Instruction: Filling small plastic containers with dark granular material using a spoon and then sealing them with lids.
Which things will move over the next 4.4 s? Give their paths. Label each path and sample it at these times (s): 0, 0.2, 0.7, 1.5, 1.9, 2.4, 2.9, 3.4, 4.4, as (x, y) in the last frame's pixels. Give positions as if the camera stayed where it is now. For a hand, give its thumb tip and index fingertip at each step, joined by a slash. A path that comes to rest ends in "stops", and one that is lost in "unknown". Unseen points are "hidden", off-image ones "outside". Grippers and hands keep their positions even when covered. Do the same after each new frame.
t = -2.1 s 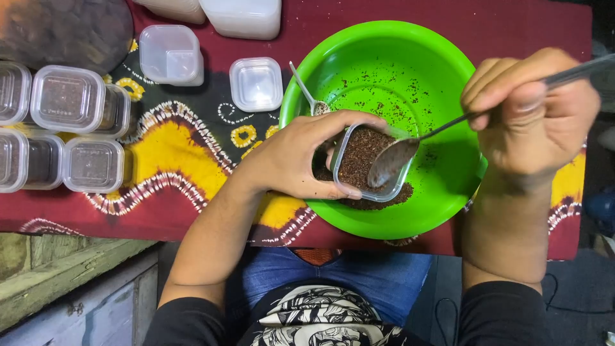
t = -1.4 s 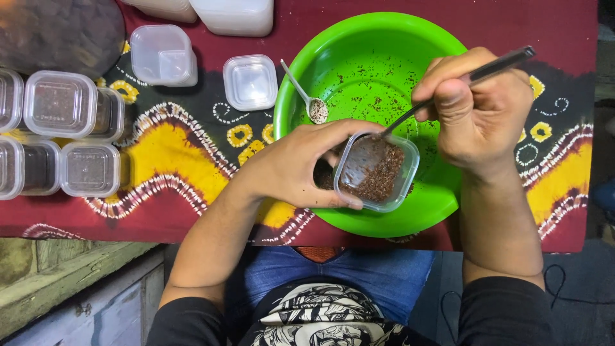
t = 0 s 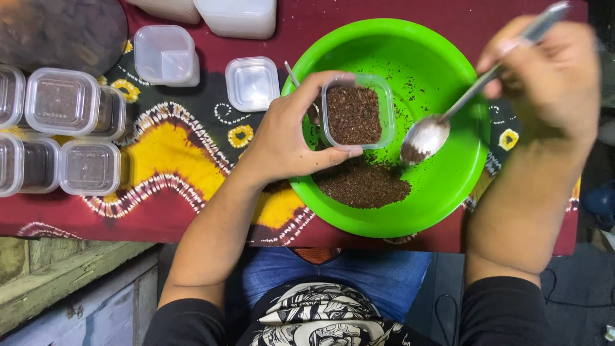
clear square plastic container of dark granules: (357, 112) (355, 112) (350, 112) (346, 127) (346, 126) (349, 131) (337, 112) (326, 95) (342, 113)
metal spoon: (478, 87) (504, 65) (463, 97) (425, 104) (415, 96) (420, 91) (497, 86) (392, 113) (473, 80)
left hand: (358, 152)/(350, 80) (359, 153)/(350, 77) (360, 156)/(342, 75) (365, 168)/(347, 86) (363, 163)/(347, 89) (365, 169)/(351, 91) (360, 151)/(336, 72) (353, 126)/(317, 57) (360, 149)/(338, 75)
right hand: (494, 42)/(490, 58) (564, 18)/(539, 40) (501, 100)/(476, 92) (457, 68)/(438, 83) (442, 62)/(426, 85) (450, 57)/(435, 70) (545, 40)/(530, 59) (397, 110)/(387, 107) (534, 58)/(515, 66)

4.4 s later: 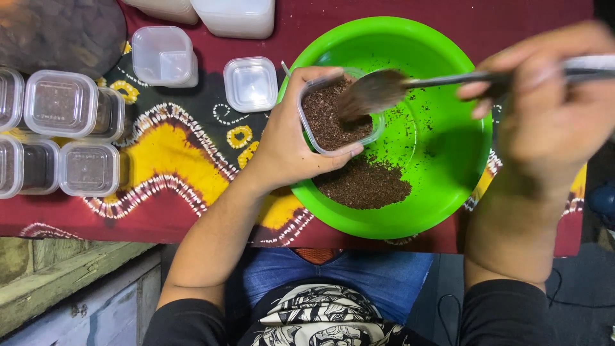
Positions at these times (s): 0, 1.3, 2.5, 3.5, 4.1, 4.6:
clear square plastic container of dark granules: (339, 112) (352, 141) (326, 108) (340, 119) (345, 123) (353, 142)
metal spoon: (473, 78) (416, 100) (460, 106) (517, 78) (455, 96) (429, 89)
left hand: (358, 149)/(335, 74) (363, 180)/(359, 101) (347, 147)/(322, 71) (358, 161)/(338, 82) (363, 165)/(346, 83) (364, 185)/(359, 101)
right hand: (535, 54)/(516, 63) (434, 69)/(427, 85) (475, 91)/(468, 100) (607, 22)/(561, 45) (498, 56)/(475, 73) (455, 57)/(435, 71)

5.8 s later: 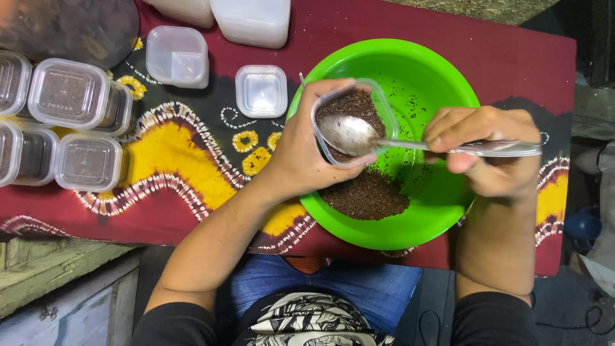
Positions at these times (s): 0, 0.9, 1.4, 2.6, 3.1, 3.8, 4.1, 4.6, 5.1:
clear square plastic container of dark granules: (354, 122) (363, 139) (360, 136) (344, 190) (345, 200) (346, 198) (349, 195) stops
metal spoon: (427, 146) (458, 140) (445, 152) (426, 182) (440, 182) (399, 239) (416, 227) (390, 251) (382, 254)
left hand: (374, 161)/(348, 83) (375, 182)/(365, 100) (374, 178)/(362, 97) (355, 230)/(344, 157) (357, 233)/(345, 171) (358, 230)/(341, 169) (362, 229)/(344, 166) (359, 221)/(340, 162) (359, 222)/(340, 164)
right hand: (447, 163)/(438, 148) (477, 161)/(474, 141) (460, 168)/(453, 149) (442, 182)/(438, 182) (461, 174)/(452, 177) (400, 253)/(403, 243) (431, 252)/(429, 245) (378, 275)/(394, 268) (375, 278)/(384, 272)

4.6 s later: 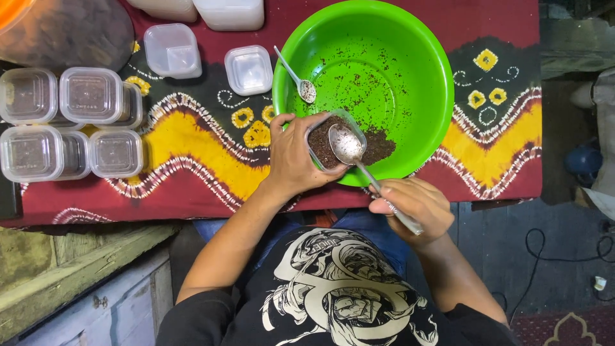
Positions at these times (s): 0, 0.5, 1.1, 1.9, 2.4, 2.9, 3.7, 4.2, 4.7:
clear square plastic container of dark granules: (334, 142) (336, 142) (331, 143) (326, 139) (327, 139) (332, 144) (327, 153) (324, 158) (324, 158)
metal spoon: (373, 181) (366, 183) (360, 177) (451, 131) (417, 125) (456, 115) (384, 125) (339, 113) (330, 109)
left hand: (348, 166)/(324, 118) (348, 166)/(324, 119) (349, 167)/(323, 120) (348, 163)/(316, 111) (349, 161)/(316, 111) (350, 174)/(323, 119) (339, 189)/(328, 127) (329, 193)/(326, 135) (329, 194)/(323, 135)
right hand: (366, 202)/(378, 193) (363, 203)/(369, 196) (356, 201)/(361, 189) (472, 137)/(469, 133) (430, 115)/(424, 127) (485, 96)/(470, 106) (409, 106)/(396, 120) (338, 101)/(336, 108) (328, 90)/(326, 101)

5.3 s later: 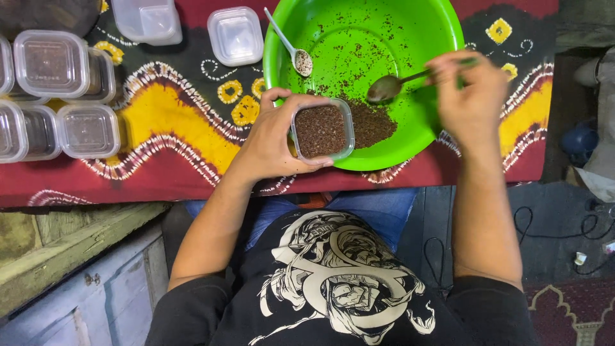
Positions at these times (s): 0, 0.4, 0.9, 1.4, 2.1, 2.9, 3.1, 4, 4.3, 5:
clear square plastic container of dark granules: (322, 131) (324, 130) (324, 129) (323, 129) (299, 110) (314, 120) (316, 123) stops
metal spoon: (421, 75) (428, 82) (404, 106) (378, 106) (438, 61) (445, 74) (401, 96) (363, 91) (383, 104) (386, 123)
left hand: (333, 167)/(324, 103) (335, 166)/(324, 103) (335, 167)/(323, 99) (334, 169)/(321, 100) (318, 148)/(293, 80) (333, 155)/(307, 92) (336, 158)/(311, 92) (338, 157)/(318, 101) (333, 155)/(313, 98) (337, 153)/(313, 95)
right hand: (438, 56)/(429, 73) (443, 62)/(430, 79) (442, 100)/(418, 99) (400, 82)/(385, 94) (462, 35)/(444, 49) (472, 45)/(454, 59) (420, 96)/(402, 94) (383, 68)/(370, 84) (416, 99)/(403, 96) (415, 125)/(409, 123)

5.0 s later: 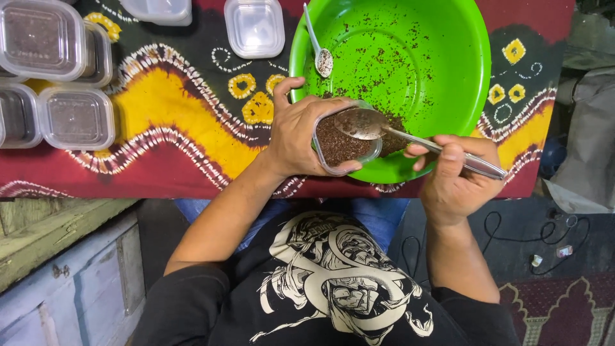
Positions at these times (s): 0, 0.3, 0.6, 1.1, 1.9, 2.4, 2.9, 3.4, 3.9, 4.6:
metal spoon: (419, 141) (408, 159) (377, 182) (371, 182) (482, 128) (442, 124) (479, 122) (428, 133) (412, 127) (414, 129)
right hand: (452, 148)/(441, 143) (420, 176)/(425, 161) (373, 221)/(388, 201) (356, 205)/(371, 194) (508, 136)/(508, 134) (457, 112)/(443, 125) (511, 110)/(498, 117) (459, 144)/(439, 135) (440, 110)/(422, 117) (449, 112)/(431, 119)

